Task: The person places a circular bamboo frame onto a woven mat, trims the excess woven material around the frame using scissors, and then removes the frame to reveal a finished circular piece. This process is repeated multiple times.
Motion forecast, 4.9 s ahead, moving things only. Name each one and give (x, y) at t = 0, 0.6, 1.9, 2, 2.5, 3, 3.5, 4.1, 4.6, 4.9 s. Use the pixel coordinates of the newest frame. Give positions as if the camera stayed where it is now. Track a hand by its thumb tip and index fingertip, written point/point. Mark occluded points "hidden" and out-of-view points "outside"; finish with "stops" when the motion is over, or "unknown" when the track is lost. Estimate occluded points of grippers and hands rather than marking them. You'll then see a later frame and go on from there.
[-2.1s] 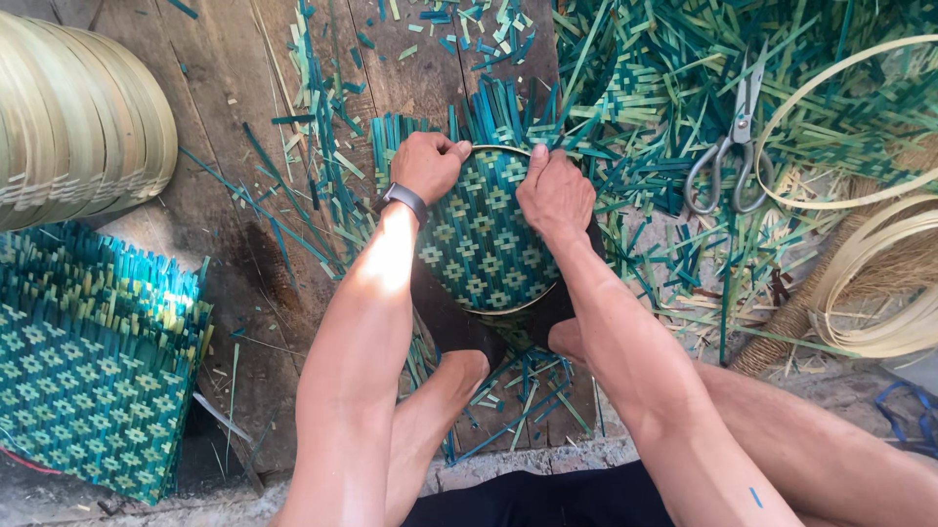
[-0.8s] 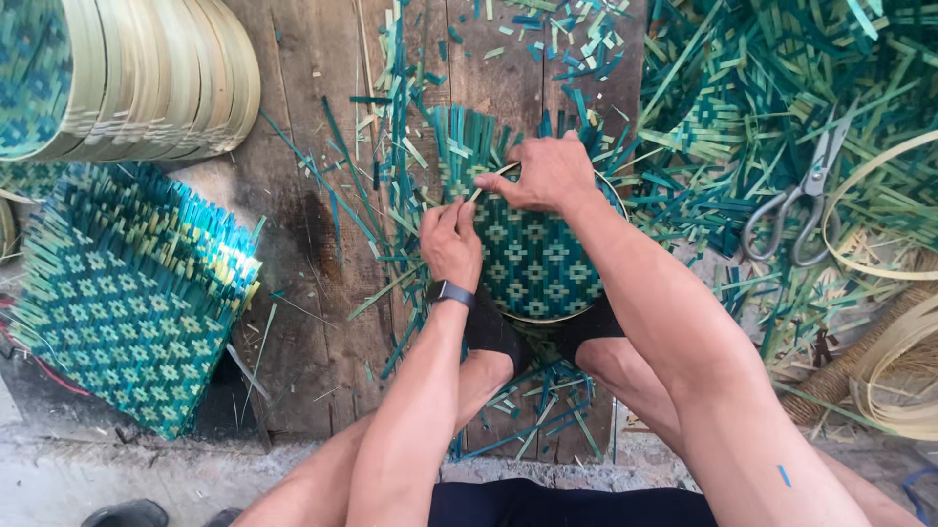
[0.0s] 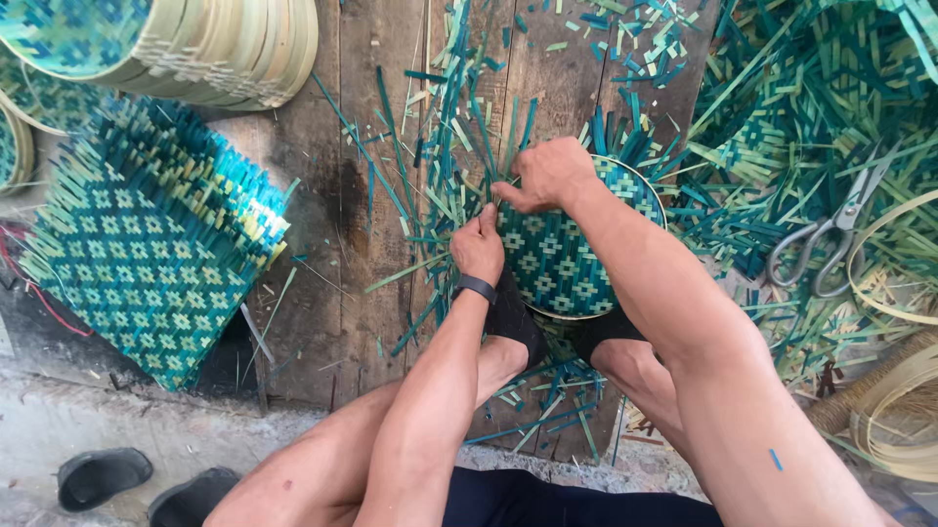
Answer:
metal scissors: (840, 222) (840, 222) (840, 222) (840, 222) (840, 222) (840, 222) (840, 222) (837, 218) (755, 277) (724, 249)
green patterned woven mat: (572, 246) (575, 225) (575, 225) (677, 161) (679, 151) (645, 136) (662, 227) (653, 300) (650, 309) (635, 326)
bamboo hoop: (580, 237) (580, 220) (580, 220) (582, 221) (593, 225) (575, 218) (562, 214) (579, 217) (583, 220) (587, 229)
bamboo hoop: (906, 258) (906, 258) (906, 258) (906, 258) (906, 258) outside outside outside stops
left hand: (491, 203)/(490, 223) (478, 224)/(468, 218) (477, 215)/(476, 214) (478, 214)/(474, 211) (428, 194)/(414, 182) (617, 231)/(561, 191) (627, 245)/(625, 177) (621, 266)/(611, 190) (622, 269)/(611, 191) (610, 277)/(621, 200)
right hand: (497, 190)/(532, 184) (805, 315)/(832, 288) (574, 275)/(654, 209) (552, 270)/(630, 199) (579, 280)/(633, 198) (819, 274)/(874, 257) outside (786, 264)/(846, 255) (733, 298)/(768, 280) (727, 268)/(748, 255)

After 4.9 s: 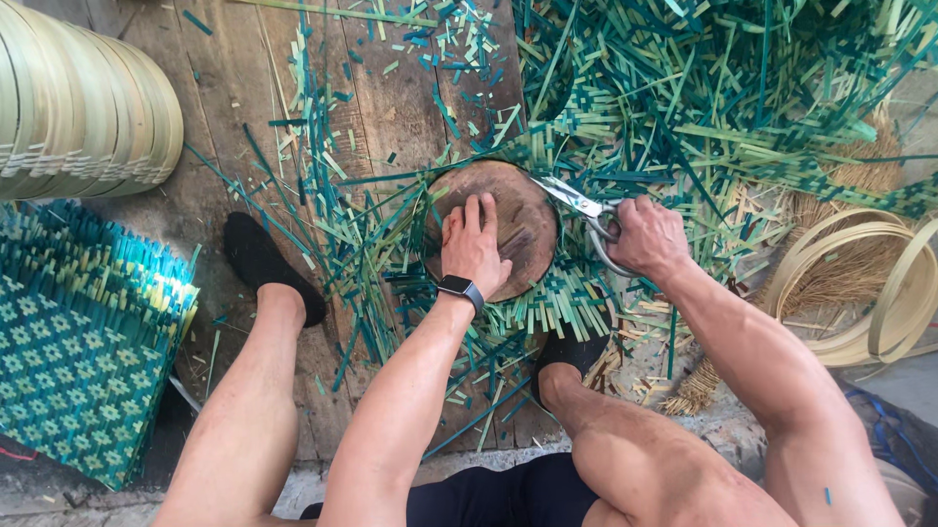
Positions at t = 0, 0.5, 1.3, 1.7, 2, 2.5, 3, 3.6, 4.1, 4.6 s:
metal scissors: (594, 211) (599, 200) (590, 192) (562, 190) (564, 191) (549, 183) (547, 182) (580, 186) (583, 183) (575, 171)
round wooden mold: (491, 230) (487, 233) (477, 239) (474, 241) (476, 236) (475, 235) (478, 235) (482, 234) (473, 233) (467, 211)
green patterned woven mat: (557, 305) (523, 322) (461, 336) (410, 309) (393, 296) (373, 267) (375, 227) (418, 156) (457, 133) (506, 120)
bamboo hoop: (491, 230) (486, 233) (475, 238) (473, 241) (475, 236) (474, 235) (477, 235) (481, 233) (473, 233) (468, 213)
left hand: (506, 264)/(488, 194) (490, 258)/(495, 201) (482, 276)/(500, 228) (506, 230)/(444, 218) (514, 243)/(457, 206) (504, 259)/(469, 207) (490, 266)/(484, 217) (486, 275)/(503, 240) (473, 282)/(491, 248) (503, 267)/(519, 249)
right hand: (608, 227)/(623, 211) (611, 208)/(628, 190) (606, 199)/(616, 188) (576, 205)/(589, 182) (572, 210)/(595, 181) (566, 201)/(578, 165) (569, 188)/(576, 160) (594, 198)/(610, 182) (610, 209)/(619, 178) (602, 201)/(621, 164)

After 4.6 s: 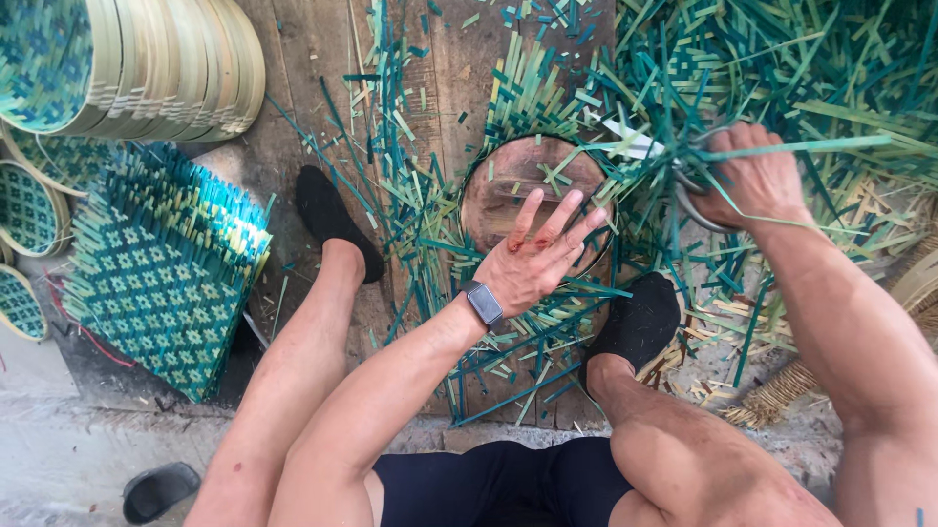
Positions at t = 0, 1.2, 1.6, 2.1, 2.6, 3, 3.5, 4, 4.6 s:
metal scissors: (663, 155) (656, 186) (648, 166) (648, 166) (648, 166) (648, 174) (644, 196) (661, 195) (637, 167)
green patterned woven mat: (528, 102) (528, 102) (528, 102) (528, 102) (528, 102) (528, 102) (594, 104) (599, 107) (628, 120)
left hand: (565, 252)/(585, 236) (549, 345)/(562, 322) (562, 319)/(565, 305) (557, 318)/(553, 304) (555, 315)/(553, 302) (560, 240)/(564, 211) (576, 195)/(508, 170) (580, 194)/(508, 170) (582, 215)/(524, 171)
right hand: (688, 189)/(718, 149) (665, 220)/(688, 187) (667, 275)/(672, 266) (574, 269)/(562, 251) (597, 245)/(598, 240) (670, 191)/(679, 177) (664, 238)/(678, 196) (670, 224)/(706, 189) (667, 188)/(680, 158)

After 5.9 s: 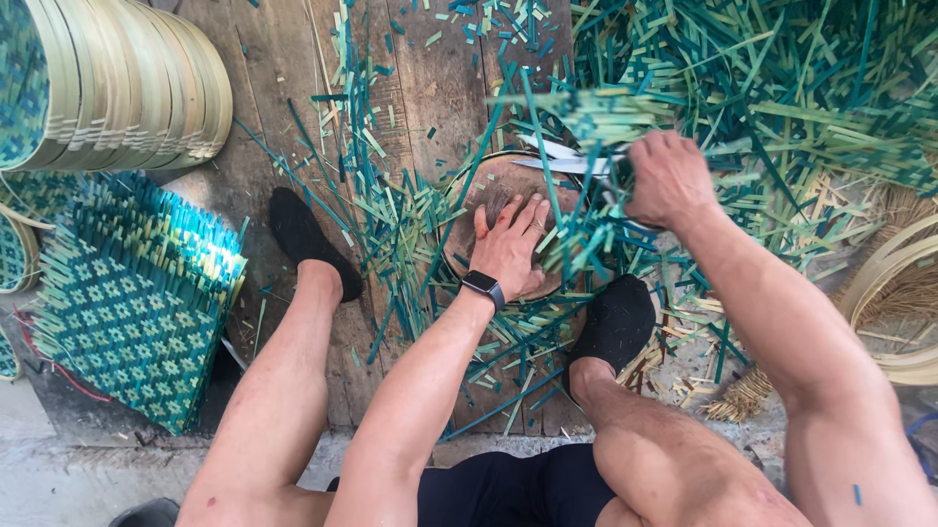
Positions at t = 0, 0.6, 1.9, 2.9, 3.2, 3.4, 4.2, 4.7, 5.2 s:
metal scissors: (601, 167) (763, 159) stops
round wooden mold: (513, 225) (521, 220) (516, 228) (519, 208) (520, 197) (577, 219) (661, 247) (536, 211) (530, 217)
green patterned woven mat: hidden hidden hidden hidden hidden (554, 199) (456, 153) hidden hidden
bamboo hoop: (513, 225) (522, 219) (516, 228) (519, 208) (517, 197) (563, 207) (456, 153) hidden hidden
left hand: (535, 271)/(543, 202) (522, 170)/(532, 144) (448, 212)/(440, 212) (472, 264)/(480, 272) (473, 258)/(459, 252) (512, 268)/(485, 239) (417, 212)/(425, 215) (470, 213)/(468, 205) (255, 339)/(163, 303)
right hand: (633, 193)/(643, 157) (684, 222)/(729, 202) (670, 213)/(672, 206) (587, 229)/(602, 221) (567, 216)/(583, 201) (587, 208)/(557, 201) (722, 250)/(668, 218) (620, 215)/(580, 219) (583, 260)/(577, 270)

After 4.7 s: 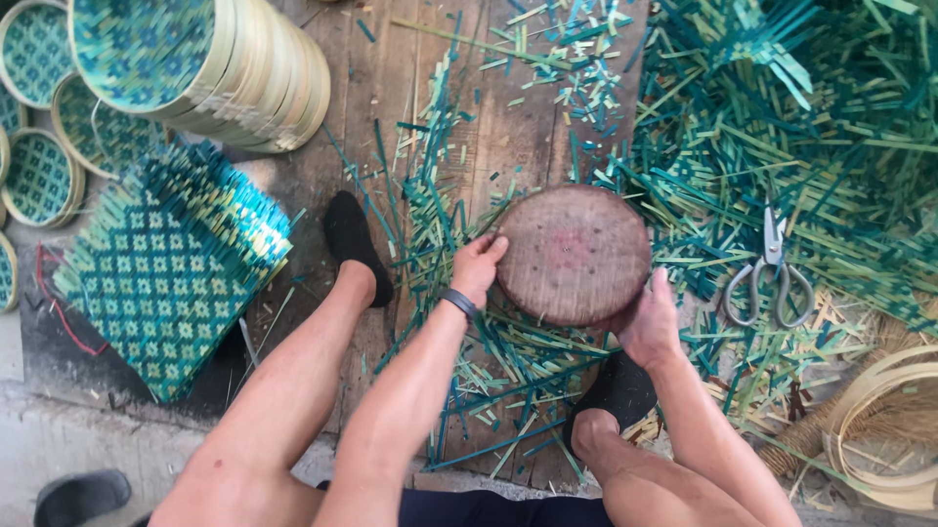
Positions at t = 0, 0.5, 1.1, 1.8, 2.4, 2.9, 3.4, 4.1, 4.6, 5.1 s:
bamboo hoop: hidden hidden hidden hidden hidden outside outside (646, 302) (579, 254) (558, 257)
green patterned woven mat: (164, 281) (189, 257) (209, 257) (259, 215) (554, 252) (544, 244) (566, 248) stops
left hand: (509, 243)/(507, 237) (278, 307)/(208, 251) (311, 270)/(291, 272) (263, 285)/(257, 282) (489, 265)/(467, 248) (479, 252)/(456, 241) (484, 217)/(455, 190) (514, 216)/(534, 240) (475, 204)/(485, 219) (486, 251)/(479, 240)
right hand: (648, 276)/(609, 273) (604, 311)/(593, 320) (607, 314)/(600, 327) (652, 303)/(634, 299) (622, 283)/(625, 269) (777, 311)/(793, 304) outside (791, 231)/(758, 268) (687, 241)/(688, 231) (638, 258)/(644, 242)

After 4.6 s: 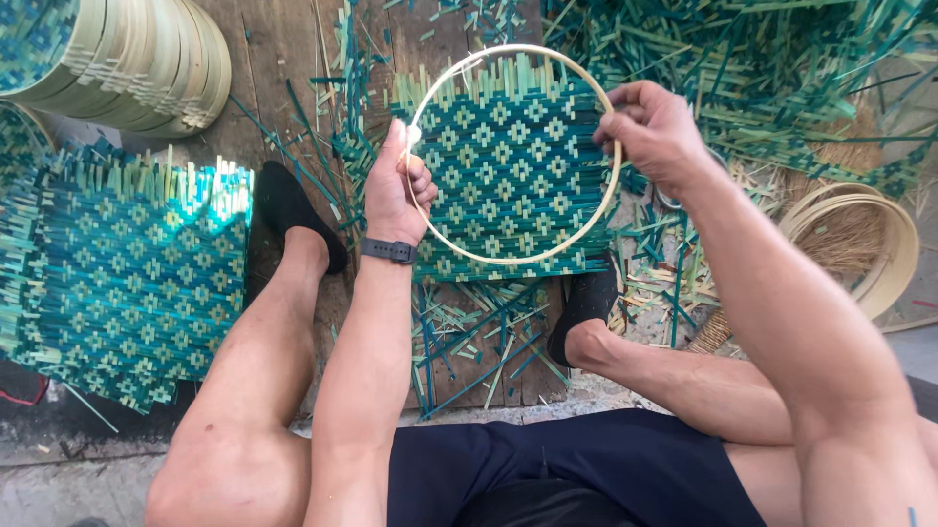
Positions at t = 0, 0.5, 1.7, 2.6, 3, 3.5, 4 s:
bamboo hoop: (511, 154) (492, 179) (487, 183) (488, 166) (491, 166) stops
green patterned woven mat: (506, 173) (506, 173) (506, 173) (493, 152) (492, 151) (489, 169) (488, 176)
left hand: (395, 134)/(410, 148) (420, 196)/(409, 187) (417, 188)/(408, 191) (474, 105)/(467, 109) (476, 107)/(470, 102) (475, 109)/(470, 116) (477, 109)/(468, 113)
right hand: (605, 116)/(604, 109) (565, 162)/(566, 145) (559, 165)/(564, 155) (468, 251)/(462, 210) (466, 224)/(457, 201) (502, 108)/(502, 97) (510, 103)/(521, 119)

